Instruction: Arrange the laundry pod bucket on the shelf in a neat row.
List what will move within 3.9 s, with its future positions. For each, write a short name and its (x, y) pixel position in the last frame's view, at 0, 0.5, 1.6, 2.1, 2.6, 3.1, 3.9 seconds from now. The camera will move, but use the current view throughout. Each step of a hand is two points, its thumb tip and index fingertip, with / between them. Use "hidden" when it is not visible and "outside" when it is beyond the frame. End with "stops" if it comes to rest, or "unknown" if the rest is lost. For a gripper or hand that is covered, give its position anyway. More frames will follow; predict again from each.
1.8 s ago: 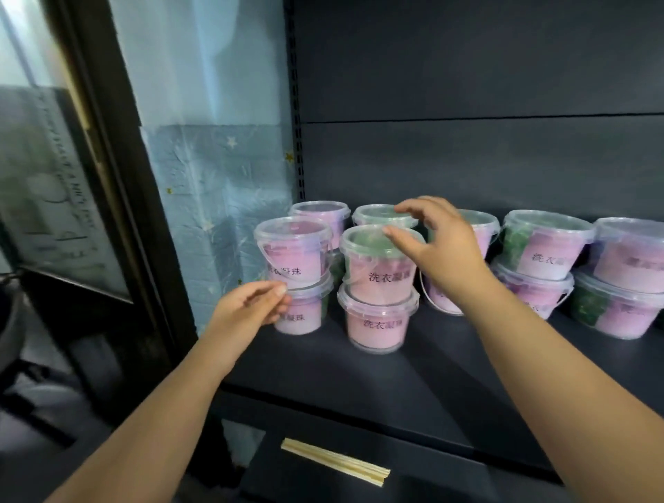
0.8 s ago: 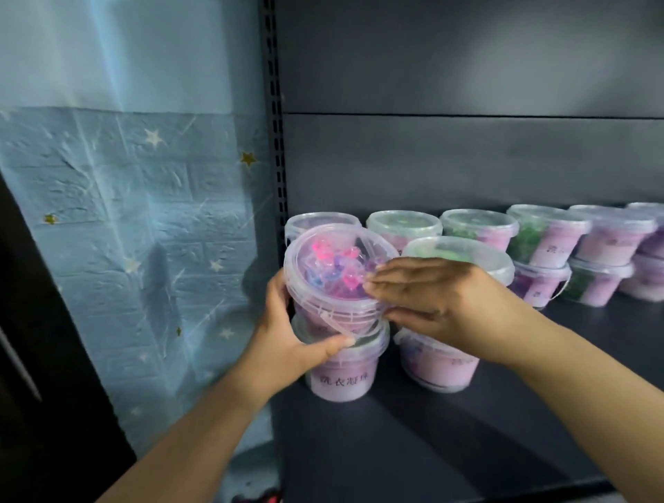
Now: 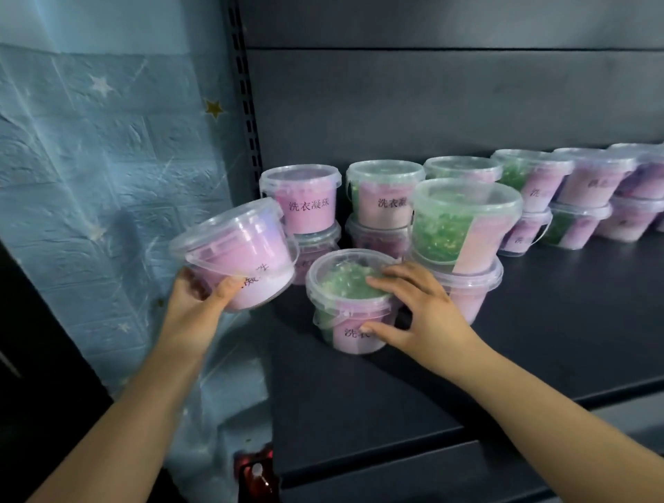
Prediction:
purple laundry pod bucket: (239, 256) (315, 297) stops
green laundry pod bucket: (354, 301) (408, 289) (412, 293) stops
purple laundry pod bucket: (301, 197) (301, 197) (259, 173) (197, 208) (250, 237) (289, 239) (304, 236)
green laundry pod bucket: (313, 249) (313, 249) (305, 243) (312, 247) (336, 169) (433, 233) (416, 237)
left hand: (252, 277)/(225, 255) (323, 336)/(283, 285) (276, 185)/(212, 161) (223, 216)/(149, 192) (261, 248)/(204, 224) (300, 249)/(257, 223) (323, 264)/(326, 228)
right hand: (363, 321)/(367, 282) (412, 312)/(421, 273) (305, 231)/(314, 219) (263, 238)/(302, 209) (290, 127)/(310, 87) (382, 207)/(390, 162) (378, 230)/(384, 182)

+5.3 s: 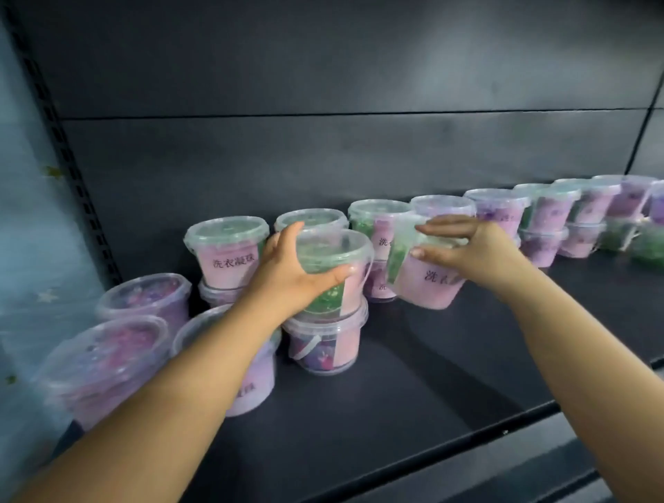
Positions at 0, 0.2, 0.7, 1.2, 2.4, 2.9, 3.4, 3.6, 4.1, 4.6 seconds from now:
green laundry pod bucket: (233, 363) (233, 363) (233, 363) (233, 363) (233, 363) (233, 363) (233, 363) (233, 363) (251, 355) (338, 324)
green laundry pod bucket: (327, 272) (339, 258) (415, 261) (402, 259) stops
purple laundry pod bucket: (326, 337) (326, 337) (326, 337) (337, 341) (57, 500) outside outside outside (90, 494) (85, 461)
green laundry pod bucket: (431, 263) (417, 309) (411, 325) (401, 316) stops
left hand: (350, 263)/(306, 214) (361, 243)/(332, 224) (444, 257)/(416, 232) (384, 337)/(357, 300) (47, 483)/(87, 427) outside/(112, 448) outside/(131, 432) outside/(89, 491) (167, 478)/(166, 405) (234, 259)/(222, 258)
right hand: (407, 250)/(409, 222) (406, 315)/(396, 270) (419, 300)/(425, 241) (441, 289)/(457, 249) (207, 386)/(210, 345) (217, 376)/(218, 337) (220, 376)/(222, 338) (219, 377)/(223, 341) (255, 366)/(233, 335) (333, 341)/(320, 312)

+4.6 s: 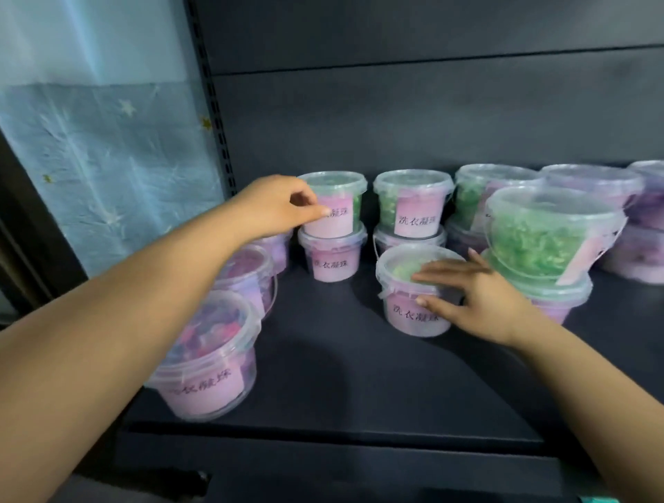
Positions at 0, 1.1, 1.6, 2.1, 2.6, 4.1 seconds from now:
green laundry pod bucket: (420, 289) (541, 291) (562, 277) stops
green laundry pod bucket: (334, 203) (434, 322) (460, 318) (460, 318) (460, 318) (467, 322)
green laundry pod bucket: (413, 202) (413, 202) (414, 201) (452, 145) (557, 231) (585, 229)
purple laundry pod bucket: (405, 241) (405, 241) (405, 241) (415, 246) (412, 246) (340, 305)
left hand: (329, 209)/(319, 206) (457, 346)/(462, 281) (391, 239)/(384, 230) (418, 246)/(407, 223) (419, 254)/(413, 228) (359, 305)/(356, 275)
right hand: (410, 303)/(404, 274) (536, 277)/(522, 265) (415, 180)/(422, 150) (446, 145)/(457, 111) (555, 240)/(556, 197) (393, 274)/(393, 279)

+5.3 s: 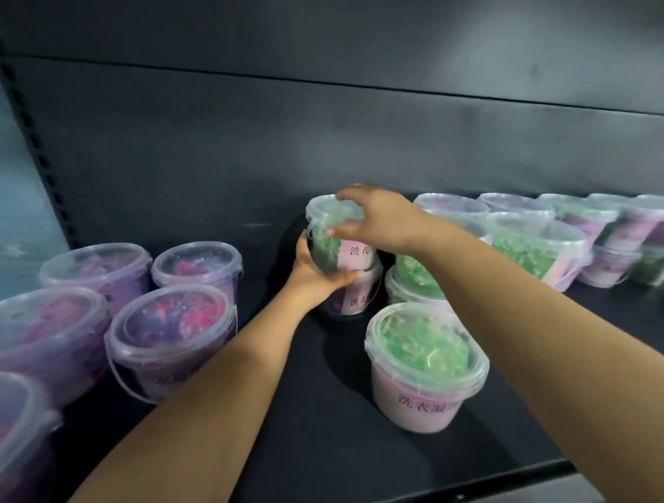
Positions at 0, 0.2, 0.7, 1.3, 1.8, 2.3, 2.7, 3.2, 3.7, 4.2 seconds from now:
green laundry pod bucket: (423, 365) (423, 365) (423, 365) (423, 365) (423, 365) (423, 365) (423, 365) (423, 365) (464, 371) (540, 356)
green laundry pod bucket: (340, 232) (340, 232) (326, 218) (328, 293) (318, 281) (318, 281) (318, 281) (318, 281) (314, 276) (331, 328)
purple laundry pod bucket: (351, 290) (346, 288) (310, 320) (243, 391) (175, 413) (197, 384) (197, 386) (183, 398) (93, 409) (93, 409)
left hand: (362, 272)/(305, 230) (354, 276)/(295, 232) (331, 320)/(296, 279) (276, 498)/(255, 383) outside/(99, 469) outside/(103, 413) (192, 473)/(189, 376) (238, 391)/(184, 426) (367, 280)/(336, 257) (377, 359)/(369, 324)
right hand: (324, 225)/(330, 191) (334, 228)/(333, 209) (332, 207)/(324, 197) (273, 313)/(258, 292) outside/(123, 462) (151, 462)/(175, 410) (163, 306)/(197, 293) (232, 302)/(229, 302) (462, 374)/(460, 361) (544, 369)/(546, 353)

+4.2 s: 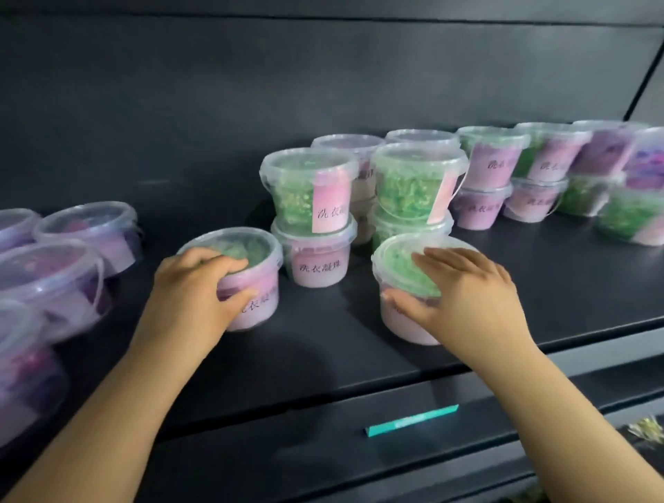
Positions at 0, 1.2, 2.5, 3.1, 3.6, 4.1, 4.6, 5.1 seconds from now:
green laundry pod bucket: (314, 252) (288, 248) (280, 224) stops
green laundry pod bucket: (417, 183) (426, 183) (469, 178) stops
green laundry pod bucket: (410, 228) (416, 236) (461, 231) stops
green laundry pod bucket: (423, 287) (483, 294) stops
green laundry pod bucket: (310, 189) (282, 187) (274, 172) stops
green laundry pod bucket: (233, 278) (367, 305) stops
purple laundry pod bucket: (351, 156) (351, 156) (348, 169) (352, 156) (184, 82) (167, 189) (176, 229) (175, 228)
purple laundry pod bucket: (421, 138) (421, 138) (416, 155) (436, 107) (337, 68) (230, 262) (215, 267) (212, 277)
left hand: (243, 298)/(237, 266) (312, 190)/(301, 150) (371, 157)/(361, 133) (382, 139)/(371, 120) (198, 55)/(208, 40) (186, 182)/(181, 158) (190, 230)/(194, 199) (194, 221)/(197, 203)
right hand: (385, 293)/(414, 281) (404, 182)/(405, 147) (407, 146)/(423, 140) (421, 97)/(423, 68) (347, 18)/outside (197, 255)/(209, 186) (199, 280)/(218, 226) (224, 287)/(212, 234)

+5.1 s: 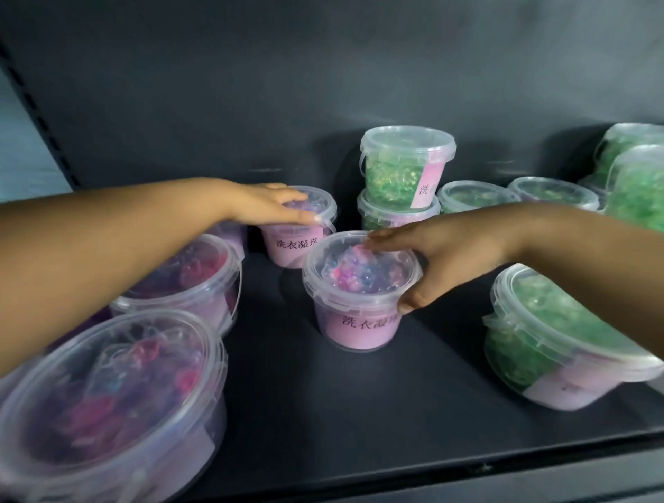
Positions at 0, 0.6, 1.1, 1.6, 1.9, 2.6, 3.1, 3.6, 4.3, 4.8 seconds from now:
green laundry pod bucket: (638, 189) (638, 189) (638, 189) (638, 189) (638, 189) outside (562, 152) outside stops
purple laundry pod bucket: (360, 290) (295, 293) (298, 287) (304, 293) (304, 293) hidden hidden hidden hidden hidden
green laundry pod bucket: (631, 143) (631, 143) (631, 143) (631, 143) (631, 143) (631, 143) (631, 143) (660, 160) (601, 161) (587, 163)
purple laundry pod bucket: hidden hidden hidden hidden hidden outside outside (645, 212) outside outside
left hand: (327, 222)/(313, 198) (279, 274)/(283, 250) (261, 293)/(272, 241) (343, 209)/(335, 209) (618, 356)/(597, 284) outside (536, 185)/(518, 133) outside (634, 167)/(633, 126) (593, 173)/(586, 138)
right hand: (392, 308)/(356, 240) (301, 300)/(311, 250) (319, 294)/(295, 241) (387, 198)/(375, 160) outside outside outside (630, 214)/(629, 199) outside outside

